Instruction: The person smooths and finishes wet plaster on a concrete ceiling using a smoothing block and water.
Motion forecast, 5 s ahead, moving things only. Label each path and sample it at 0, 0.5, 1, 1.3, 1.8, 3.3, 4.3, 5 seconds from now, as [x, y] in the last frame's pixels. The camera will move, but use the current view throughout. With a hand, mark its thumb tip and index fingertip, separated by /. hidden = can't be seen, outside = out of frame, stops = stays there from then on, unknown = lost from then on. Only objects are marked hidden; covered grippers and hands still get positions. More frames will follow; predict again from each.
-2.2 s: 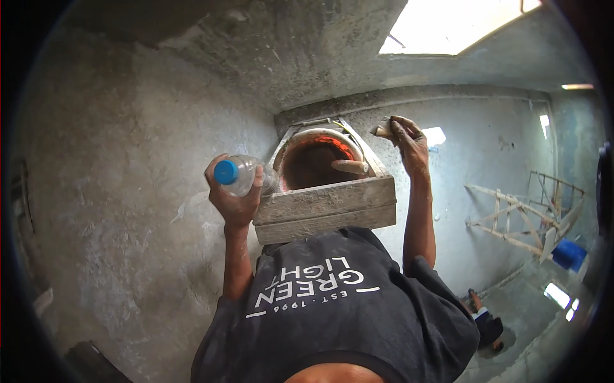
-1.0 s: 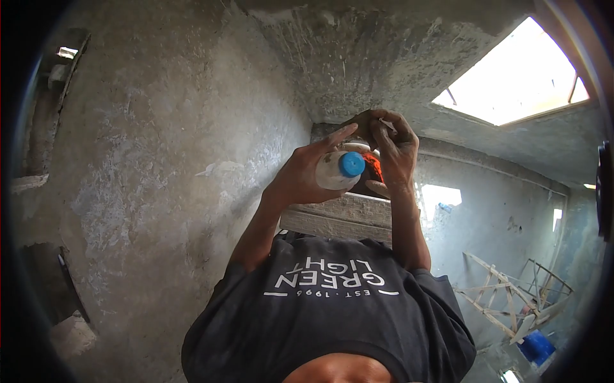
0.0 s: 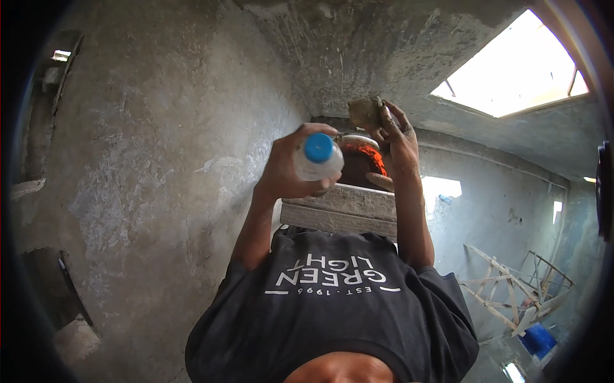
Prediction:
clear plastic water bottle with blue cap: [318, 162] [283, 154] [285, 151] [286, 150] [281, 145] [282, 107] stops
small flat plaster-covered smoothing block: [364, 113] [363, 135] [362, 137] [375, 134] [374, 128] [422, 1] [413, 15] [435, 9]
left hand: [338, 184]/[332, 133] [297, 163]/[286, 126] [301, 161]/[290, 124] [302, 158]/[290, 122] [296, 152]/[284, 119] [289, 107]/[274, 95] stops
right hand: [385, 113]/[382, 104] [385, 127]/[377, 121] [370, 132]/[375, 124] [383, 130]/[379, 125] [378, 132]/[384, 125] [416, 7]/outside [408, 18]/[417, 12] [429, 13]/[434, 6]

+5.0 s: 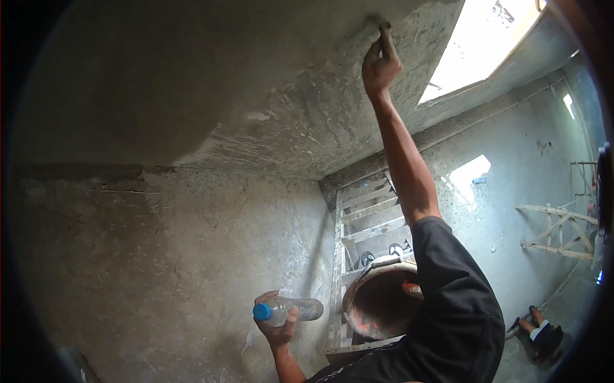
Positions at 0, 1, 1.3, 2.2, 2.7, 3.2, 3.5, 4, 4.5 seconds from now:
clear plastic water bottle with blue cap: [288, 310] [289, 310] [290, 309] [295, 324] [352, 337] [333, 316] [334, 308] [325, 323] [329, 297]
small flat plaster-covered smoothing block: [384, 30] [375, 39] [322, 88] [335, 213] [390, 263] [367, 249] [380, 239] [416, 207] [411, 173]
left hand: [294, 310]/[271, 293] [298, 310]/[275, 293] [298, 310]/[275, 292] [310, 323]/[286, 305] [369, 334]/[349, 300] [367, 302]/[334, 273] [366, 295]/[336, 260] [351, 311]/[301, 270] [342, 285]/[323, 268]
right hand: [380, 41]/[381, 24] [371, 52]/[373, 36] [331, 90]/[322, 78] [356, 208]/[344, 196] [408, 262]/[390, 249] [372, 249]/[368, 233] [378, 245]/[372, 224] [410, 210]/[413, 203] [418, 167]/[411, 164]

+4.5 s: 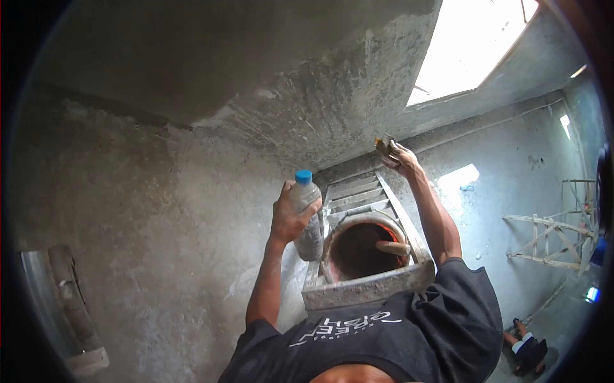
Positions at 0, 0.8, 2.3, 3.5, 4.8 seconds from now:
clear plastic water bottle with blue cap: [307, 214] [291, 203] [285, 206] [288, 211] [289, 213]
small flat plaster-covered smoothing block: [385, 146] [356, 26] [354, 48] [334, 49] [338, 61]
left hand: [317, 203]/[304, 190] [298, 196]/[286, 189] [292, 199]/[280, 194] [295, 205]/[283, 199] [295, 206]/[284, 201]
right hand: [390, 141]/[386, 140] [352, 33]/[356, 24] [356, 49]/[357, 45] [337, 56]/[336, 46] [341, 61]/[342, 54]

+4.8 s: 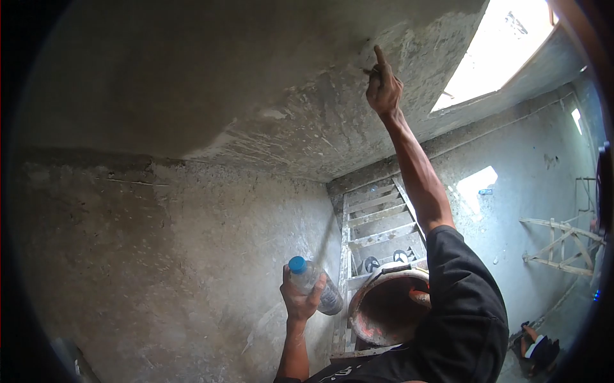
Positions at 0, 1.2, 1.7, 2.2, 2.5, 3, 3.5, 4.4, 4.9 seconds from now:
small flat plaster-covered smoothing block: [371, 72] [459, 160] [441, 160] [414, 49] [372, 43] [368, 52] [350, 76] [335, 153] [395, 147]
right hand: [375, 71]/[376, 62] [456, 159]/[456, 156] [443, 154]/[442, 153] [414, 53]/[418, 42] [374, 57]/[375, 40] [371, 62]/[374, 48] [357, 79]/[354, 70] [345, 143]/[340, 135] [395, 148]/[392, 145]

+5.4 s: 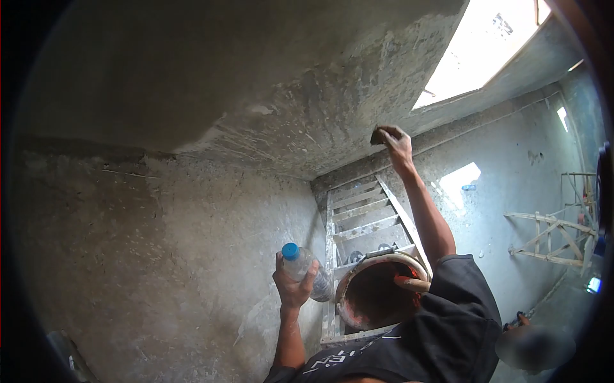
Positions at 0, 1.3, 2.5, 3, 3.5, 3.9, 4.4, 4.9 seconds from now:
small flat plaster-covered smoothing block: [379, 136] [380, 45] [342, 55] [326, 59] [361, 33] [377, 42] [368, 34] [397, 38]
right hand: [381, 128]/[377, 130] [373, 50]/[378, 39] [339, 62]/[342, 51] [325, 71]/[329, 58] [351, 44]/[355, 32] [368, 46]/[378, 37] [376, 39]/[380, 34] [392, 41]/[397, 35]

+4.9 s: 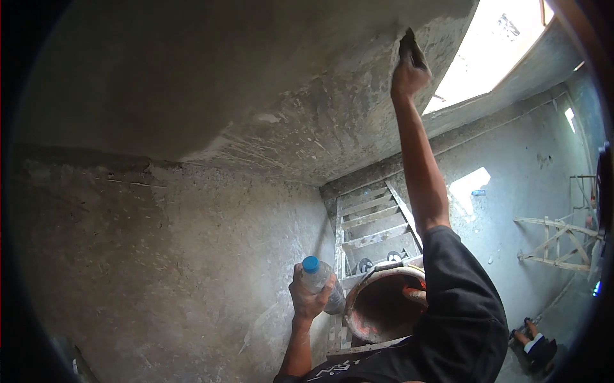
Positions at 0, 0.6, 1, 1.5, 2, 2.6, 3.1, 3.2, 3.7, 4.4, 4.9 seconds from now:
small flat plaster-covered smoothing block: [408, 42] [392, 55] [372, 61] [362, 63] [355, 73] [359, 44] [368, 40] [348, 58] [359, 44] [335, 81] [347, 59]
right hand: [402, 46]/[408, 39] [379, 58]/[386, 48] [364, 65]/[366, 52] [366, 65]/[368, 55] [355, 74]/[354, 62] [355, 60]/[351, 44] [362, 53]/[368, 38] [346, 71]/[349, 56] [357, 62]/[356, 43] [346, 85]/[343, 72] [345, 74]/[345, 63]

